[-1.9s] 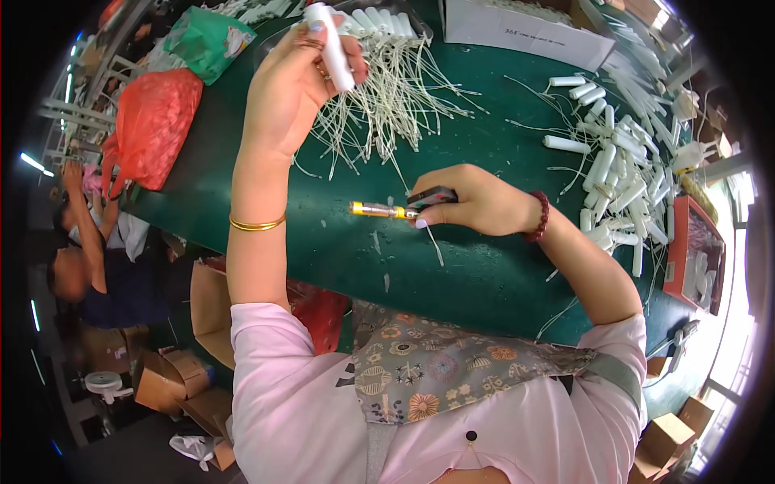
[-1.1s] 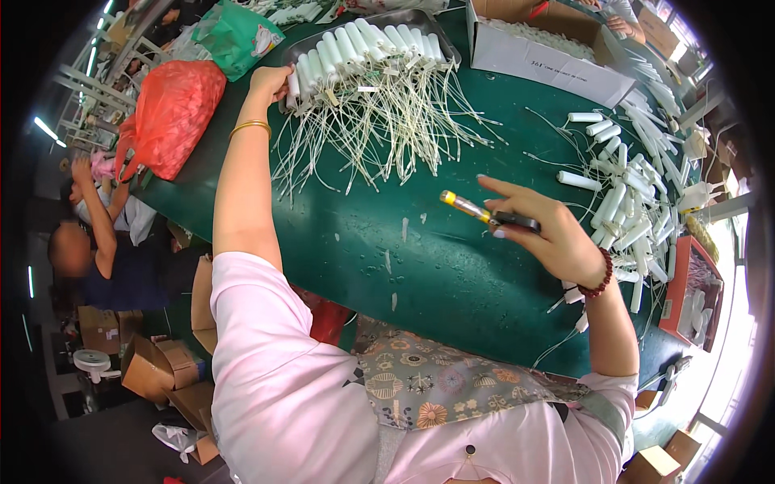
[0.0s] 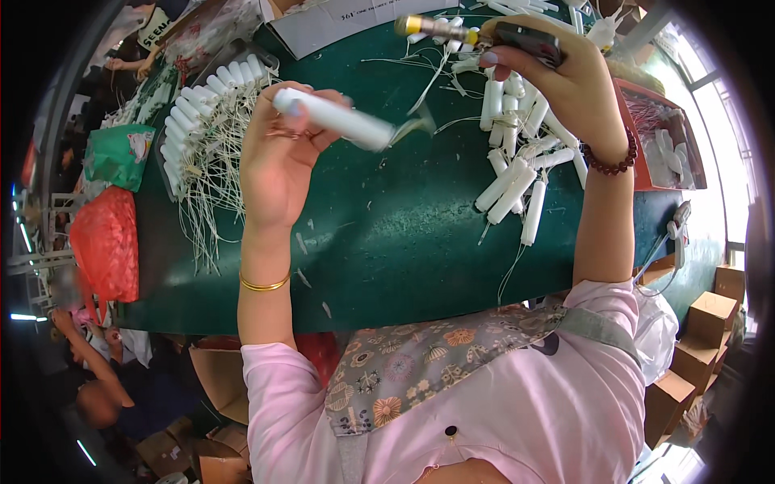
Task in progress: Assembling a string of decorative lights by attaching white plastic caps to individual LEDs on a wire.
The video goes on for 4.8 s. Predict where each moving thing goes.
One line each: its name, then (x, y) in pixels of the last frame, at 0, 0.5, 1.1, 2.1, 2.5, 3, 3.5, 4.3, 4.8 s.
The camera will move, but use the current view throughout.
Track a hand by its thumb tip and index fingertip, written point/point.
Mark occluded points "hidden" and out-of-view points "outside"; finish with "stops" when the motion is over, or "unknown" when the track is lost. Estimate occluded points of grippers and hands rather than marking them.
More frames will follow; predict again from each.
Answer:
small black remote control: (528, 44) (502, 66) (424, 139) (413, 134) (449, 98) (439, 102) (442, 92) (420, 128) (416, 129)
yellow battery stick: (438, 29) (430, 89) hidden hidden (303, 128) hidden hidden hidden hidden
white plastic tube with LED wire: (334, 119) (376, 147) (380, 152) (293, 187) (282, 182) (295, 167) (281, 161) (374, 162) (335, 160)
left hand: (307, 103)/(314, 84) (388, 142)/(403, 131) (385, 138)/(404, 144) (291, 105)/(313, 178) (285, 104)/(304, 179) (310, 104)/(305, 170) (284, 107)/(282, 165) (357, 165)/(364, 156) (329, 163)/(339, 154)
right hand: (500, 52)/(485, 33) (488, 71)/(474, 51) (440, 120)/(391, 101) (394, 158)/(390, 151) (436, 109)/(427, 93) (435, 80)/(405, 82) (422, 93)/(406, 83) (409, 178)/(393, 131) (405, 186)/(376, 128)

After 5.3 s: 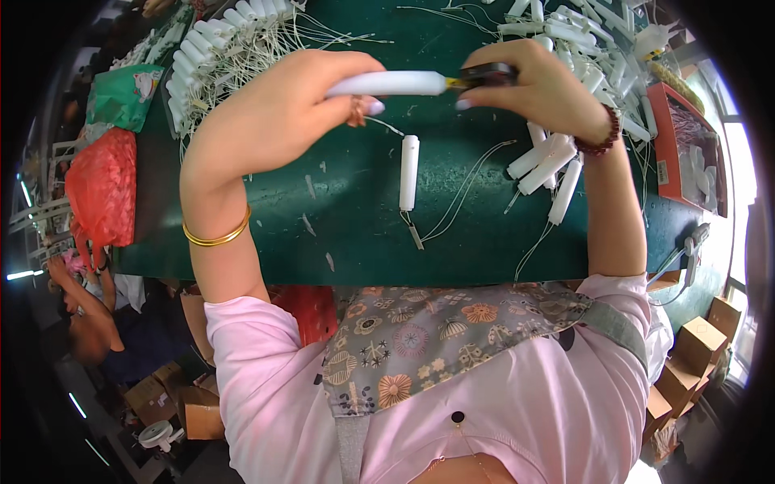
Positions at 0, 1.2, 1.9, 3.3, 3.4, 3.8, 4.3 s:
small black remote control: (489, 75) (381, 158) (531, 35) (507, 42) (501, 42) (497, 21) (495, 39)
yellow battery stick: (455, 82) (337, 175) (478, 3) (379, 59) hidden hidden hidden
white plastic tube with LED wire: (387, 83) (166, 94) hidden hidden hidden hidden hidden
white plastic tube with LED wire: (409, 173) (409, 173) (409, 173) (380, 90) (367, 87) (341, 87) (390, 88)
left hand: (363, 104)/(374, 99) (169, 89)/(182, 98) (305, 86)/(298, 86) (367, 35)/(382, 100) (358, 36)/(358, 101) (334, 45)/(331, 102) (385, 60)/(379, 99)
right hand: (468, 102)/(467, 74) (374, 185)/(359, 170) (488, 52)/(473, 42) (495, 44)/(475, 16) (493, 44)/(471, 22) (501, 25)/(496, 21) (472, 45)/(458, 25)

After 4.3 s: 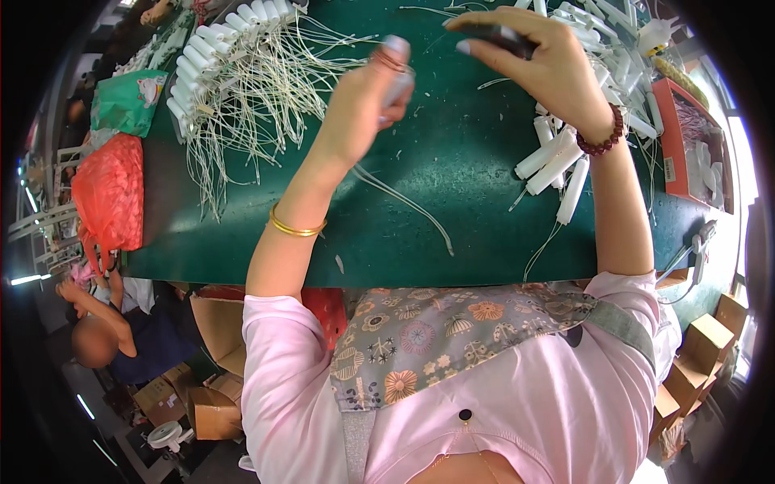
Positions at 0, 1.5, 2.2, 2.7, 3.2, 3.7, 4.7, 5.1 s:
small black remote control: (499, 39) (362, 195) (626, 52) (649, 63) (636, 59) (605, 70) (561, 88) (555, 92)
yellow battery stick: hidden (316, 214) (598, 3) (638, 19) (623, 17) (571, 21) (505, 71) (511, 80)
white plastic tube with LED wire: (396, 90) (201, 86) hidden hidden hidden hidden hidden hidden
white plastic tube with LED wire: hidden hidden hidden outside (517, 23) (461, 128) (446, 94) (467, 103)
left hand: (390, 62)/(385, 100) (196, 70)/(207, 63) (242, 24)/(237, 14) (528, 8)/outside (519, 44)/(532, 32) (459, 167)/(469, 133) (439, 114)/(446, 84) (465, 116)/(473, 100)
right hand: (476, 45)/(462, 25) (358, 218)/(347, 202) (594, 42)/(576, 28) (630, 45)/(610, 41) (615, 44)/(599, 42) (580, 62)/(573, 50) (553, 78)/(545, 55) (555, 82)/(528, 44)

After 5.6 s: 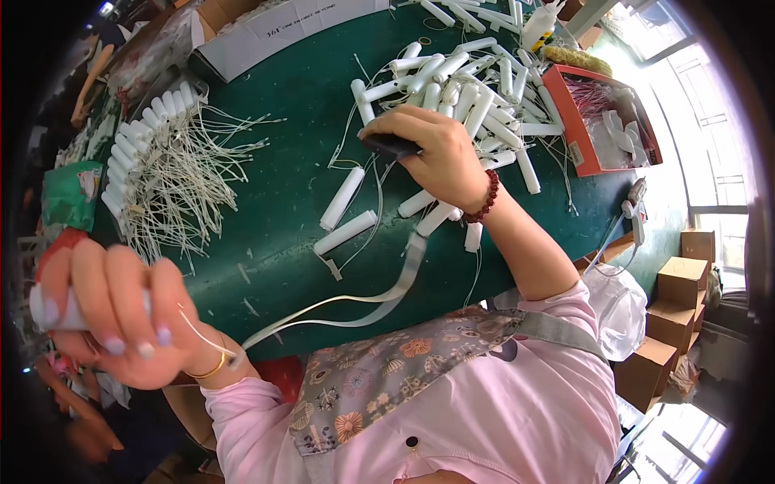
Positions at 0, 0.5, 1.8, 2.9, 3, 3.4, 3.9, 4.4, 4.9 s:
small black remote control: (392, 144) (391, 138) (369, 209) (366, 233) (360, 238) (382, 239) (385, 198) (424, 111) (444, 105)
yellow battery stick: hidden hidden hidden (325, 270) (313, 269) (351, 262) (343, 209) (370, 86) (376, 90)
white plastic tube with LED wire: (91, 309) (277, 194) (342, 232) (261, 141) (272, 141) (226, 126) (117, 148) hidden hidden
white plastic tube with LED wire: (343, 198) (343, 198) (343, 198) (343, 198) (343, 198) (343, 198) (343, 198) (343, 198) (262, 152)
left hand: (64, 336)/(69, 277) (257, 131)/(269, 210) (328, 251)/(329, 234) (236, 144)/(286, 118) (256, 148)/(287, 111) (219, 123)/(223, 109) (118, 137)/(118, 151) (310, 175)/(305, 171) (288, 160)/(280, 142)
right hand: (392, 143)/(372, 130) (391, 140)/(367, 132) (363, 246)/(341, 205) (358, 251)/(341, 237) (355, 259)/(338, 246) (375, 267)/(355, 260) (373, 224)/(357, 220) (393, 121)/(380, 130) (410, 113)/(402, 95)

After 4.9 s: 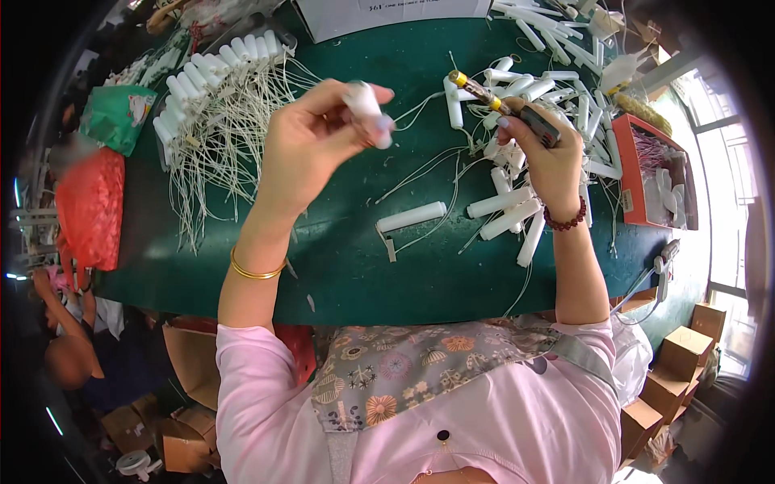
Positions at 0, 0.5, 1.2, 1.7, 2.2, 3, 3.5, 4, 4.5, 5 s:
small black remote control: (536, 125) (522, 143) (502, 136) (491, 146) (459, 197) (470, 214) (421, 263) (445, 249) (458, 227) (498, 175)
yellow battery stick: (477, 91) (459, 123) hidden hidden hidden (435, 236) (378, 285) (415, 253) (427, 226) (466, 167)
white plastic tube with LED wire: (367, 114) (401, 140) (354, 145) (344, 148) (427, 204) (294, 87) (243, 86) (195, 118) (176, 100) hidden
left hand: (388, 130)/(383, 110) (421, 153)/(419, 132) (353, 102)/(342, 168) (342, 105)/(330, 169) (399, 225)/(416, 200) (327, 140)/(344, 73) (242, 90)/(266, 76) (187, 99)/(199, 105) (160, 90)/(165, 103) (171, 145)/(177, 147)
right hand: (505, 122)/(500, 104) (508, 130)/(502, 108) (494, 133)/(476, 113) (480, 146)/(467, 129) (435, 236)/(421, 183) (449, 249)/(432, 229) (417, 295)/(400, 280) (433, 278)/(432, 277) (441, 257)/(424, 241) (471, 201)/(457, 194)

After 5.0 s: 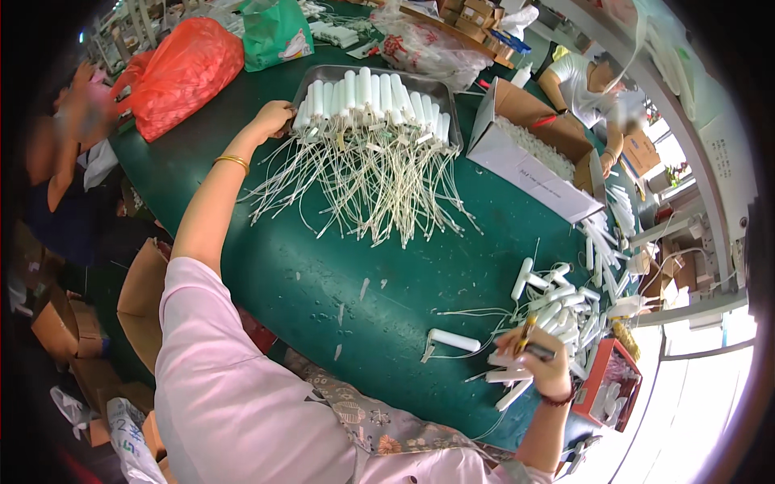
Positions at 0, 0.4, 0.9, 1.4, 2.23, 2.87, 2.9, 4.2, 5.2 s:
small black remote control: (539, 351) (529, 352) (530, 345) (549, 353) (546, 359) (546, 354) (547, 354) (591, 341) (543, 321)
yellow battery stick: (524, 336) (510, 330) (515, 323) (538, 332) (541, 340) (542, 331) (542, 332) (595, 313) (515, 296)
white plastic tube with LED wire: (522, 278) (522, 278) (522, 278) (522, 278) (522, 278) (522, 278) (522, 278) (522, 278) (481, 283)
metal tray of white wired tubes: (375, 109) (371, 111) (365, 119) (365, 119) (374, 127) (342, 133) (345, 132) (388, 155) (388, 155)
left hand: (296, 108)/(297, 116) (287, 99)/(289, 105) (410, 209)/(407, 194) (406, 245)/(404, 246) (332, 173)/(340, 185) (252, 130)/(247, 138) (253, 128)/(248, 136) (385, 170)/(397, 166) (463, 287)/(480, 280)
right hand: (515, 357)/(507, 348) (506, 357)/(501, 351) (511, 352)/(502, 346) (528, 359)/(522, 351) (529, 359)/(522, 349) (527, 354)/(523, 349) (528, 353)/(524, 349) (576, 333)/(577, 322) (533, 316)/(539, 303)

